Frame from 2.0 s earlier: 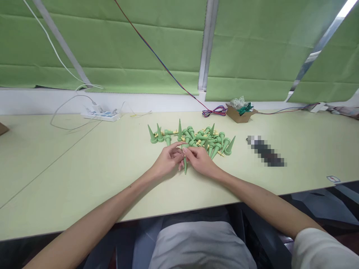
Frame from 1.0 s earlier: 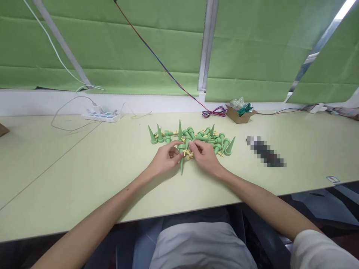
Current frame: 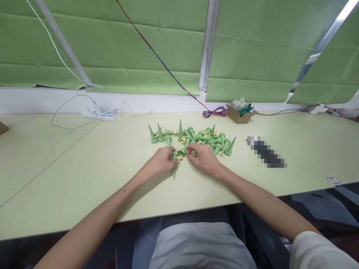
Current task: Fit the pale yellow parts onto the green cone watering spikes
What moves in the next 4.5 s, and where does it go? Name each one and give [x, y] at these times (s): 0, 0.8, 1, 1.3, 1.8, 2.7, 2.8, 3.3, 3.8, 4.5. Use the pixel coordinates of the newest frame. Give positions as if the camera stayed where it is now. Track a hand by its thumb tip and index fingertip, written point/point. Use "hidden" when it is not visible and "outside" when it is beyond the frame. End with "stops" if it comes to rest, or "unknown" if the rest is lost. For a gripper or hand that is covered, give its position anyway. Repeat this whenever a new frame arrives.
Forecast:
pale yellow valve: hidden hidden hidden [185, 154] [184, 151] [184, 150] [184, 150] [188, 146] [191, 143] [188, 147]
left hand: [176, 161]/[177, 153] [178, 148]/[179, 150] [179, 149]/[180, 151] [180, 150]/[181, 151] [187, 156]/[184, 157] [183, 153]/[185, 157] [183, 152]/[185, 157] [180, 147]/[181, 152] [180, 151]/[180, 151] [177, 149]/[180, 148]
right hand: [191, 155]/[186, 152] [191, 158]/[185, 157] [190, 157]/[184, 157] [188, 154]/[184, 152] [185, 150]/[185, 149] [183, 150]/[185, 150] [184, 150]/[185, 150] [189, 145]/[186, 148] [192, 143]/[189, 145] [189, 147]/[189, 147]

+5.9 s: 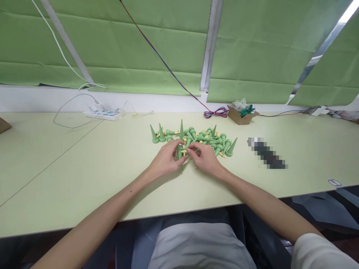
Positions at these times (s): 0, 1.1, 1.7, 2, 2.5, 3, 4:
right hand: [188, 150]/[187, 153] [187, 152]/[185, 153] [187, 151]/[186, 156] [187, 150]/[188, 157] [188, 149]/[191, 159] [188, 151]/[187, 156] [186, 151]/[186, 154]

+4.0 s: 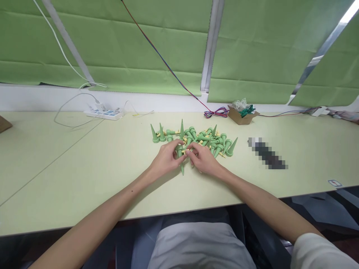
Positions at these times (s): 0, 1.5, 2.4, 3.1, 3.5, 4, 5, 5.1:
right hand: [187, 151]/[187, 154] [187, 151]/[188, 155] [186, 151]/[187, 155] [187, 148]/[192, 158] [187, 152]/[188, 156] [186, 149]/[193, 160] [186, 151]/[189, 155] [186, 152]/[188, 153]

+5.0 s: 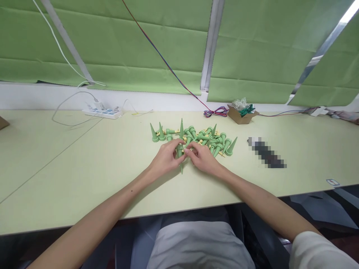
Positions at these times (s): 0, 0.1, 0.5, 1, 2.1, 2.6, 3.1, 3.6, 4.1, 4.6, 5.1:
left hand: [186, 154]/[186, 146] [186, 154]/[186, 146] [186, 155]/[186, 147] [186, 153]/[185, 146] [186, 155]/[186, 147] [186, 153]/[186, 147] [187, 155]/[186, 147] [187, 155]/[187, 147] [187, 155]/[186, 147] [186, 156]/[187, 148] [190, 163]/[193, 154]
right hand: [185, 150]/[188, 155] [186, 151]/[187, 153] [187, 149]/[190, 156] [186, 151]/[187, 153] [187, 149]/[191, 156] [187, 150]/[188, 154] [188, 149]/[192, 157] [188, 147]/[195, 156] [187, 149]/[193, 157] stops

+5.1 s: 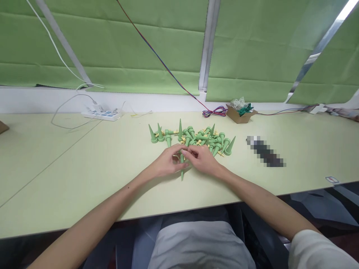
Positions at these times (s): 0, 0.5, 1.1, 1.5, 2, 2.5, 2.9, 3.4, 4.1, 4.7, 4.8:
green cone watering spike: [182, 164] [185, 165] [182, 162] [181, 162] [181, 162] [180, 162] [181, 161] [174, 145] [177, 149] hidden hidden
pale yellow valve: hidden hidden [185, 156] [185, 156] [184, 156] [184, 156] [184, 155] [178, 143] hidden hidden hidden
left hand: [188, 164]/[192, 154] [188, 163]/[193, 157] [186, 159]/[189, 155] [186, 159]/[188, 152] [186, 159]/[188, 152] [185, 159]/[187, 152] [187, 159]/[187, 150] [183, 145]/[179, 143] [181, 141]/[180, 146] [182, 145]/[179, 155] [181, 145]/[178, 154]
right hand: [183, 152]/[192, 160] [182, 154]/[192, 162] [185, 150]/[193, 160] [185, 151]/[192, 161] [186, 151]/[193, 161] [186, 151]/[194, 161] [185, 148]/[195, 160] [184, 149]/[186, 155] [184, 154]/[183, 152] [189, 142]/[189, 146] [189, 142]/[189, 146]

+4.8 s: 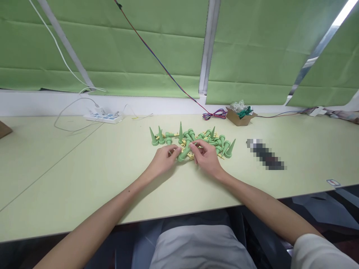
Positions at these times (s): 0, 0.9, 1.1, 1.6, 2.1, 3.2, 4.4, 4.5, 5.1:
green cone watering spike: hidden [178, 143] [173, 147] [174, 142] [175, 139] [171, 140] stops
green cone watering spike: [169, 141] hidden hidden hidden [167, 144] [169, 152] [169, 154] [169, 154] [180, 158]
pale yellow valve: hidden hidden hidden hidden hidden hidden [199, 145] [200, 145] [193, 152]
left hand: [182, 148]/[179, 157] [180, 148]/[175, 155] [174, 141]/[172, 147] [175, 142]/[175, 145] [172, 144]/[172, 135] [175, 151]/[176, 150] [175, 152]/[174, 154] [175, 152]/[174, 154] [187, 157]/[187, 159]
right hand: [190, 145]/[190, 149] [191, 146]/[190, 145] [189, 149]/[187, 151] [186, 153]/[186, 158] [185, 153]/[186, 160] [189, 150]/[189, 155] [197, 146]/[193, 146] [197, 146]/[194, 145] [195, 153]/[191, 146]

